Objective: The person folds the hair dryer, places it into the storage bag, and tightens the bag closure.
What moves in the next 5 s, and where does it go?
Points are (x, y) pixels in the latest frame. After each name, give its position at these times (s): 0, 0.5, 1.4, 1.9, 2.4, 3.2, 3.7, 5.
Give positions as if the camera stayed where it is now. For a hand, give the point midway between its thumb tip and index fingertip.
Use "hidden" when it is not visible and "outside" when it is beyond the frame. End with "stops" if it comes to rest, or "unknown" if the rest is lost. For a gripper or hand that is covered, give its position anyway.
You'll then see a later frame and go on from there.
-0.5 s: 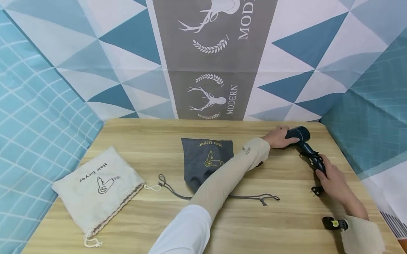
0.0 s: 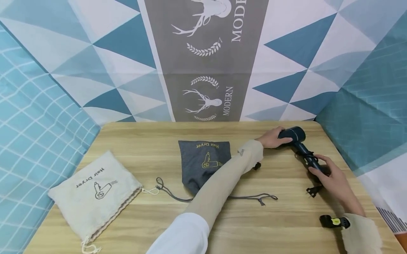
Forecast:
dark teal folding hair dryer: (298, 145) (292, 140) (269, 142) (251, 147) (239, 155) (222, 178) (221, 178) (218, 185)
left hand: (286, 134) (282, 128) (262, 126) (243, 131) (230, 139) (210, 162) (208, 161) (206, 161)
right hand: (312, 162) (304, 158) (286, 161) (269, 166) (259, 175) (240, 193) stops

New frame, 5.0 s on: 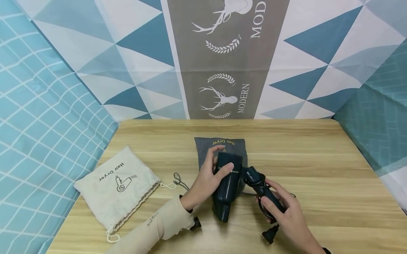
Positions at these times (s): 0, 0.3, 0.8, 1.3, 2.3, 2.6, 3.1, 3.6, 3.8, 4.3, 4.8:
dark teal folding hair dryer: (238, 181) (235, 186) (235, 186) (238, 187) (240, 191) (240, 193) (233, 183) (231, 182) (230, 183) (225, 187) (226, 184)
left hand: (225, 156) (225, 161) (225, 159) (224, 161) (224, 163) (226, 165) (215, 156) (217, 155) (208, 162) (157, 189) (136, 204)
right hand: (261, 190) (257, 192) (257, 190) (260, 188) (255, 189) (253, 191) (248, 193) (244, 194) (245, 195) stops

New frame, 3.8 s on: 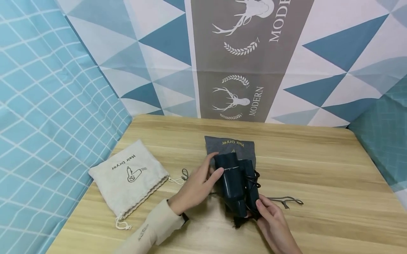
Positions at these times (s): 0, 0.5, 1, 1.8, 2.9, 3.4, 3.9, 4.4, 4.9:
dark teal folding hair dryer: (238, 183) (232, 187) (233, 184) (227, 188) (195, 195) (190, 199) (186, 198) (187, 197) (185, 191)
white drawstring storage bag: (129, 176) (129, 176) (129, 175) (145, 174) (151, 176) (153, 175) (159, 171) stops
left hand: (218, 161) (166, 182) (145, 195) (162, 173) (172, 172) (175, 174) (178, 180) (176, 181) (174, 179)
right hand: (251, 197) (246, 199) (248, 198) (242, 200) (209, 200) (202, 202) (197, 198) (197, 195) (195, 192)

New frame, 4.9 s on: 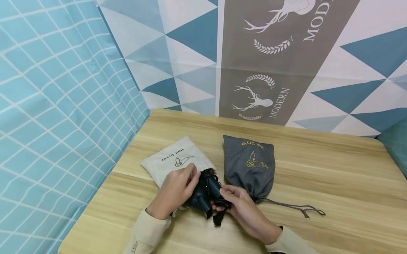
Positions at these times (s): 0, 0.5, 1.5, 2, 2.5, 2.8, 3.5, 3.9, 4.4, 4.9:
dark teal folding hair dryer: (203, 190) (203, 185) (207, 189) (211, 186) (207, 191) (208, 186) (212, 180) (213, 183) (210, 180) hidden
white drawstring storage bag: (179, 167) (183, 167) (186, 171) (188, 166) (186, 171) (188, 167) (192, 160) (194, 160) (194, 158) (200, 159)
left hand: (193, 177) (191, 176) (200, 179) (205, 182) (204, 180) (202, 180) (204, 180) (202, 186) (198, 182) (198, 189)
right hand: (213, 191) (213, 187) (213, 186) (210, 179) (201, 181) (205, 177) (204, 182) (210, 186) (217, 170) (217, 168)

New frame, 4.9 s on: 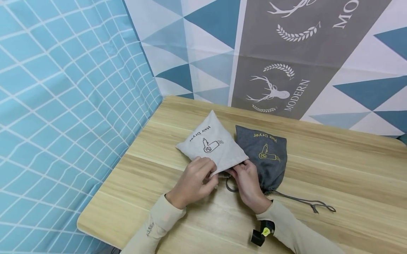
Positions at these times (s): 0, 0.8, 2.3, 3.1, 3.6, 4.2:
dark teal folding hair dryer: hidden hidden (233, 170) (222, 182) (209, 182) hidden
left hand: (210, 176) (223, 183) (194, 195) (188, 184) (167, 180) (148, 173)
right hand: (228, 157) (227, 162) (238, 164) (243, 183) (259, 191) (285, 198)

